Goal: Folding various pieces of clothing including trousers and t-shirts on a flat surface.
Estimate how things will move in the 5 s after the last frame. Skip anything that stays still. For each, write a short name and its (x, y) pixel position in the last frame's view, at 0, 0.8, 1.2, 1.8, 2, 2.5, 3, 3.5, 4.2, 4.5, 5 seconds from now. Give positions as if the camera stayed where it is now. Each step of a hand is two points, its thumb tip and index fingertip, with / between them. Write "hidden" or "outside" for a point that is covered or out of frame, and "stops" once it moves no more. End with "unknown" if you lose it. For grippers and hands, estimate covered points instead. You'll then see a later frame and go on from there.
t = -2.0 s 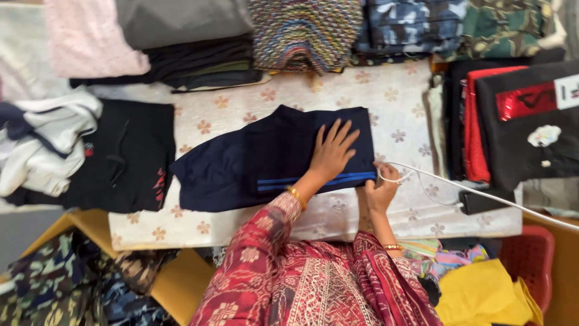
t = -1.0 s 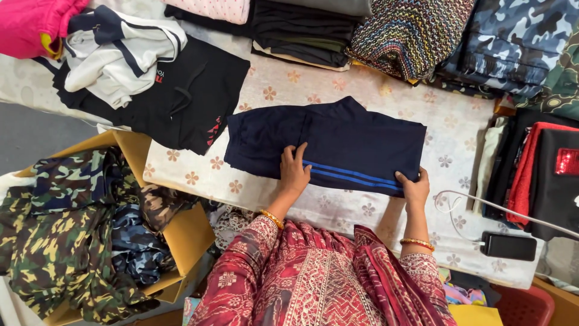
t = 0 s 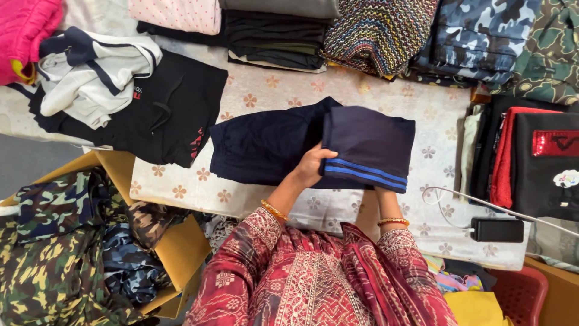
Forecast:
left hand: (334, 154)/(343, 138) (331, 164)/(327, 138) (330, 153)/(325, 124) (315, 162)/(317, 135) (315, 166)/(313, 135) (310, 164)/(315, 140) (325, 173)/(324, 150) (350, 174)/(353, 136) (348, 172)/(348, 131) (337, 173)/(336, 134) (326, 166)/(337, 152)
right hand: (346, 171)/(350, 168) (381, 172)/(381, 178) (375, 170)/(378, 167) (371, 176)/(373, 174) (373, 179)/(373, 175) (370, 190)/(375, 187) (396, 174)/(419, 164) (310, 211)/(309, 200) (370, 181)/(370, 173) (374, 190)/(378, 187) (402, 172)/(411, 169)

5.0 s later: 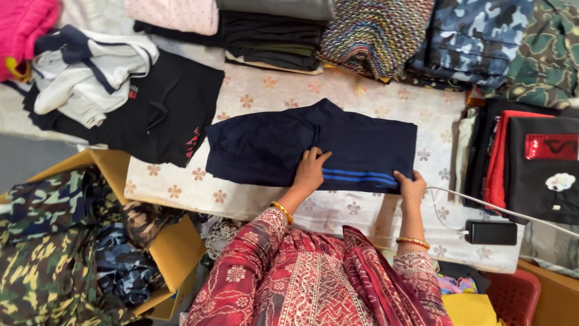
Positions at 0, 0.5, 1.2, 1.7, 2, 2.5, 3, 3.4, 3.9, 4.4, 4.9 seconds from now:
navy track pants with blue stripes: (313, 145) (269, 147) (268, 145) (266, 145) (267, 144) (266, 122) (305, 128) (307, 133) (318, 132) stops
left hand: (321, 166)/(331, 153) (213, 147)/(237, 138) (229, 148)/(203, 141) (230, 151)/(228, 147) (227, 149)/(225, 146) (253, 127)/(263, 107) (328, 204)/(336, 172) (252, 145)/(260, 121) (264, 144)/(260, 143) (270, 148)/(266, 140) (264, 154)/(272, 145)
right hand: (395, 172)/(404, 169) (253, 195)/(253, 160) (302, 172)/(318, 153) (308, 186)/(311, 168) (306, 186)/(311, 192) (339, 156)/(339, 157) (360, 159)/(348, 161) (337, 165)/(353, 148) (354, 161)/(374, 149) (348, 169)/(378, 148) (355, 172)/(378, 155)

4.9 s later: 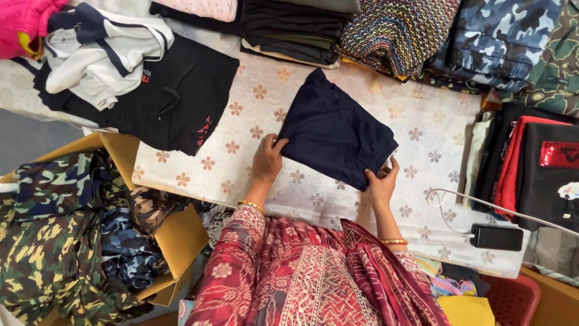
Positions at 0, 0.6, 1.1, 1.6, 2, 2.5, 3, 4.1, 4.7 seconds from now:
navy track pants with blue stripes: (336, 129) (329, 129) (330, 129) (331, 127) (334, 124) (332, 131) (332, 132) (348, 154) (352, 155)
left hand: (277, 148)/(285, 139) (330, 177)/(346, 168) (338, 186)/(353, 170) (360, 163)/(364, 156) (358, 176)/(369, 165) (350, 176)/(356, 160) (289, 146)/(274, 119) (303, 133)/(307, 113) (314, 120)/(307, 117)
right hand: (366, 171)/(391, 156) (374, 152)/(401, 140) (384, 151)/(397, 142) (361, 179)/(376, 165) (361, 179)/(373, 175) (360, 164)/(367, 147) (358, 169)/(390, 155) (308, 129)/(308, 122) (326, 119)/(328, 110)

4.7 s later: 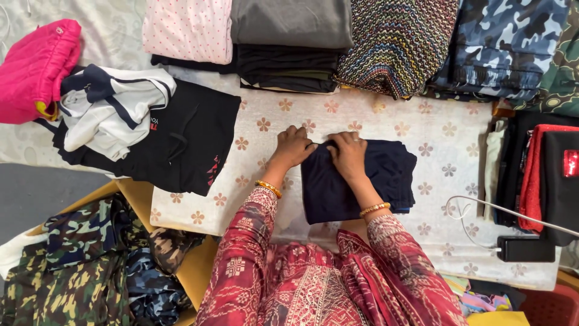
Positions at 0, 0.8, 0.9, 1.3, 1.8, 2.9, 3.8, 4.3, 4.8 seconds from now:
navy track pants with blue stripes: (357, 179) (353, 181) (354, 181) (351, 185) (351, 185) (308, 184) (310, 170) (310, 217) (328, 163)
left hand: (316, 148)/(310, 145) (335, 178)/(336, 151) (333, 184)/(336, 158) (335, 189)/(335, 160) (336, 192)/(335, 165) (274, 186)/(259, 162) (326, 194)/(304, 185) (304, 197)/(292, 170) (312, 181)/(290, 146)
right hand: (327, 148)/(328, 139) (383, 163)/(400, 146) (385, 166)/(409, 149) (386, 180)/(404, 165) (391, 176)/(410, 162) (357, 182)/(376, 161) (359, 187)/(368, 171) (372, 189)/(362, 180) (371, 191)/(370, 181)

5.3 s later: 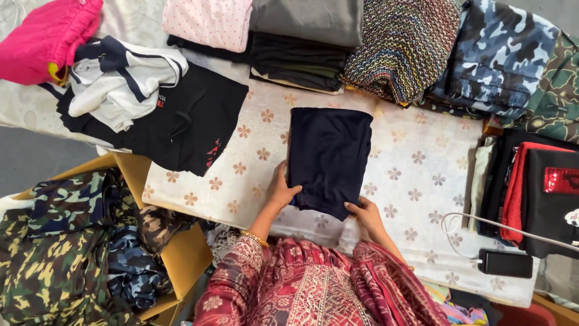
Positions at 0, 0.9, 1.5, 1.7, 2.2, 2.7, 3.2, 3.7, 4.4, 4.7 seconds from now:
navy track pants with blue stripes: (328, 158) (313, 161) (313, 161) (313, 161) (313, 161) (333, 160) (334, 159) (262, 168) (209, 137) (211, 138)
black trousers with red print: (190, 118) (190, 118) (180, 126) (186, 121) (199, 125) (188, 126) stops
left hand: (301, 187)/(286, 160) (327, 199)/(324, 173) (167, 161)/(158, 171) (164, 153)/(172, 155) (204, 155)/(208, 152) (272, 182)/(267, 183) (319, 186)/(309, 171) (249, 172)/(253, 147) (202, 172)/(189, 154) (190, 155)/(171, 147)
right hand: (347, 204)/(349, 204) (336, 145)/(347, 120) (319, 182)/(324, 164) (310, 191)/(312, 174) (308, 190)/(307, 177) (363, 181)/(373, 169) (342, 193)/(353, 176) (303, 171)/(305, 140) (248, 167)/(256, 142) (249, 156)/(264, 128)

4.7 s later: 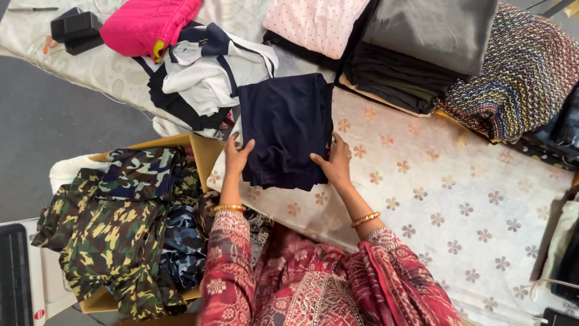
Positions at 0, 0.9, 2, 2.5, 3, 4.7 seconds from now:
navy track pants with blue stripes: (284, 131) (311, 194) stops
white polo shirt with navy trim: (214, 67) (214, 67) (217, 71) (311, 107) (438, 200) outside
left hand: (254, 142)/(237, 131) (293, 149)/(285, 123) (206, 41)/(201, 25) (334, 225)/(355, 183) (428, 305)/(443, 293) (557, 321)/(576, 319)
right hand: (313, 156)/(336, 131) (303, 161)/(310, 137) (378, 205)/(390, 188) (381, 204)/(392, 185) (415, 225)/(419, 211) unknown

